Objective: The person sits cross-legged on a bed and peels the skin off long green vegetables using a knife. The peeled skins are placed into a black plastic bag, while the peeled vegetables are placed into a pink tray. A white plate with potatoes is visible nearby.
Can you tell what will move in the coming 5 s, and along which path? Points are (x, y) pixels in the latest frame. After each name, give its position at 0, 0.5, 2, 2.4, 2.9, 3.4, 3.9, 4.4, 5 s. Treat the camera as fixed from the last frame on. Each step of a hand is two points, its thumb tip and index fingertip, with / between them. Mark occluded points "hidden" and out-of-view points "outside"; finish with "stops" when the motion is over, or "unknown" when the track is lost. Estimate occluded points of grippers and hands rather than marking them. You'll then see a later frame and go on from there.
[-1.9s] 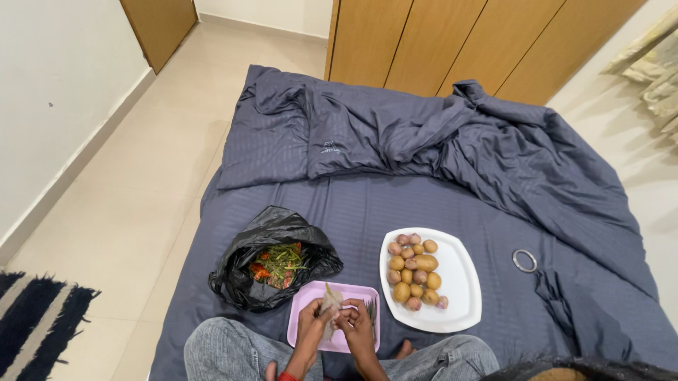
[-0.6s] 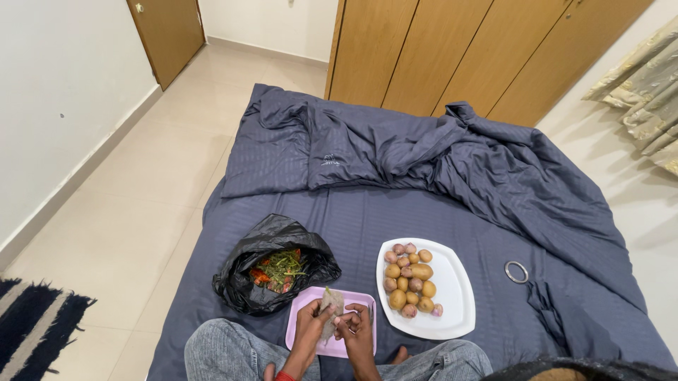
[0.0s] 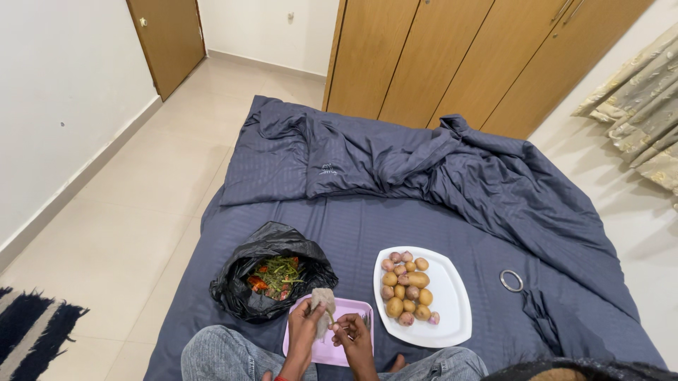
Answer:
small grey cloth: (322, 307) (331, 325) (335, 335) (336, 335) (332, 341) (309, 346) (284, 336) (282, 332) (282, 325)
long green bean: (329, 315) (335, 311) (339, 315) (339, 314) (334, 310) (321, 303) (295, 314) (293, 308) (290, 300)
left hand: (323, 304)/(327, 302) (338, 322)/(337, 312) (339, 327)/(339, 330) (339, 329)/(340, 332) (335, 333)/(337, 333) (314, 336)/(316, 340) (286, 325)/(290, 327) (282, 321)/(284, 320) (282, 314)/(285, 313)
right hand: (335, 326)/(339, 321) (343, 311)/(340, 304) (344, 310)/(343, 312) (345, 313)/(345, 314) (347, 306)/(344, 306) (338, 294)/(336, 293) (303, 309)/(303, 305) stops

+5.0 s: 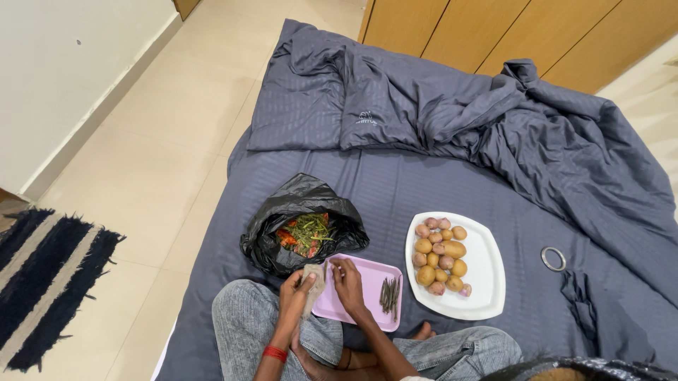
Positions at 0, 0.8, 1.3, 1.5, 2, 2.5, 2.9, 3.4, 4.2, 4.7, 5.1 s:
small grey cloth: (312, 286) (309, 272) (326, 275) (338, 280) (346, 286) (348, 288) (351, 294) (355, 295) (364, 292) stops
long green bean: hidden (329, 230) (336, 267) (340, 269) (348, 276) (353, 276) (357, 279) (360, 280) (371, 276) (369, 278) (375, 280)
left hand: (313, 275)/(316, 273) (308, 262)/(314, 258) (321, 272)/(331, 268) (339, 275)/(346, 275) (350, 283)/(353, 278) (355, 284)/(354, 287) (358, 290)/(358, 287) (364, 288)/(361, 292) (369, 287)/(367, 292) stops
right hand: (334, 267)/(332, 261) (331, 239)/(328, 236) (339, 272)/(337, 270) (341, 281)/(339, 279) (357, 276)/(353, 271) (358, 276)/(356, 274) (360, 279)/(358, 279) (364, 279)/(361, 279) (376, 270)/(373, 270) (372, 278)/(370, 277) (379, 274)/(378, 273)

